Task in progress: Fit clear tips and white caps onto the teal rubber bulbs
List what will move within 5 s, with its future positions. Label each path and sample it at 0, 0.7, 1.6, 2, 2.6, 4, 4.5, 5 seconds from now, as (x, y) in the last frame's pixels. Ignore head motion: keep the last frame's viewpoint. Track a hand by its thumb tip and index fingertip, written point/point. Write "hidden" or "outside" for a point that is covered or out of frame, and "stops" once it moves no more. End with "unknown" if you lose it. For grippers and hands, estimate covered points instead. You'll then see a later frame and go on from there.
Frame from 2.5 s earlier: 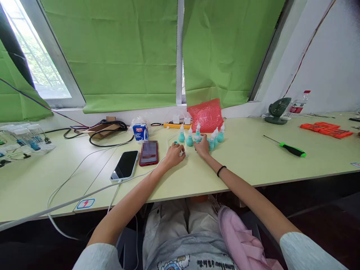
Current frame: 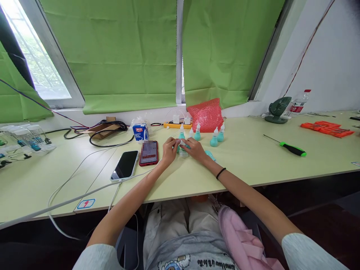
left hand: (180, 141)/(182, 143) (180, 151)/(182, 152) (181, 142)/(180, 144) stops

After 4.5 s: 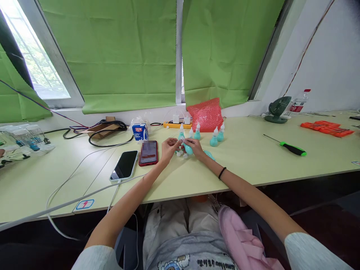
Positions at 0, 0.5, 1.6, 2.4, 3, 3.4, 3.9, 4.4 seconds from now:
left hand: (182, 141)/(180, 142) (181, 142)/(182, 144) (182, 153)/(184, 153) (181, 141)/(179, 149) (182, 144)/(175, 151) (180, 144)/(175, 151) (180, 141)/(180, 149) (178, 141)/(175, 150)
right hand: (183, 141)/(181, 144) (183, 141)/(180, 143) (184, 143)/(183, 142) (184, 149)/(184, 146) (179, 153)/(178, 151) (180, 154)/(181, 154) stops

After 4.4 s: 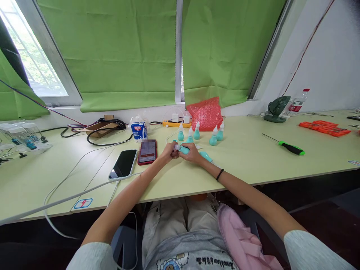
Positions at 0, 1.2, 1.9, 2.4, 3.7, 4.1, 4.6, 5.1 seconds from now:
teal rubber bulb: (184, 150) (200, 135) hidden hidden hidden hidden hidden hidden
teal rubber bulb: hidden hidden hidden (198, 142) (192, 149) stops
left hand: (178, 140)/(175, 149) (185, 149)/(182, 148) (185, 146)/(189, 146) (182, 139)/(187, 133) (187, 140)/(187, 141) (187, 141)/(188, 142) (186, 142)/(188, 143) (185, 141)/(185, 143)
right hand: (180, 151)/(182, 153) (196, 134)/(198, 133) (198, 136)/(201, 134) (198, 129)/(199, 130) (188, 142)/(188, 140) (186, 142)/(186, 140) (185, 145)/(186, 141) (185, 146)/(184, 142)

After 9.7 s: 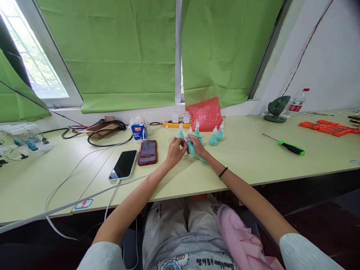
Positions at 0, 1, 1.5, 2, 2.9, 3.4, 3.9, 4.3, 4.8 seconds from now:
teal rubber bulb: (191, 149) (193, 150) (192, 149) (195, 147) (191, 146) (188, 145) (185, 147) (184, 147) (204, 133)
left hand: (185, 143)/(186, 144) (186, 142)/(187, 143) (184, 141)/(185, 144) (184, 145)/(184, 147) (182, 143)/(182, 146) (180, 136)/(178, 141) (184, 140)/(175, 147) (182, 139)/(174, 146) (191, 153)/(181, 152)
right hand: (188, 140)/(189, 142) (188, 140)/(188, 142) (187, 139)/(188, 142) (191, 137)/(191, 139) (186, 138)/(185, 138) (181, 149)/(185, 141) (178, 150)/(180, 150) (178, 150)/(180, 150) (204, 128)/(201, 131)

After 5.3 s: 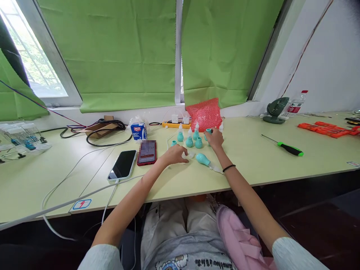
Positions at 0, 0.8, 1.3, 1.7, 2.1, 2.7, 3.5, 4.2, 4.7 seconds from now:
teal rubber bulb: (208, 134) (206, 143) stops
teal rubber bulb: (202, 159) (202, 159) (201, 157) (201, 146) (195, 146) (195, 148) stops
clear plastic tip: (215, 168) (215, 168) (214, 168) (206, 161) (184, 149) (183, 153) (182, 153) (183, 154) (185, 156)
left hand: (188, 162)/(187, 157) (168, 169)/(170, 168) (177, 160)/(179, 161) (183, 156)/(182, 153) (186, 151)/(183, 148) (187, 155)/(180, 156) (184, 156)/(176, 154) (189, 158)/(181, 156) (190, 159)/(184, 160)
right hand: (206, 132)/(208, 132) (205, 141)/(207, 136) (199, 160)/(201, 153) (200, 150)/(200, 143) (195, 143)/(195, 141) (189, 150)/(189, 148) (186, 152)/(189, 149) (184, 154)/(187, 150) (189, 155)/(187, 154)

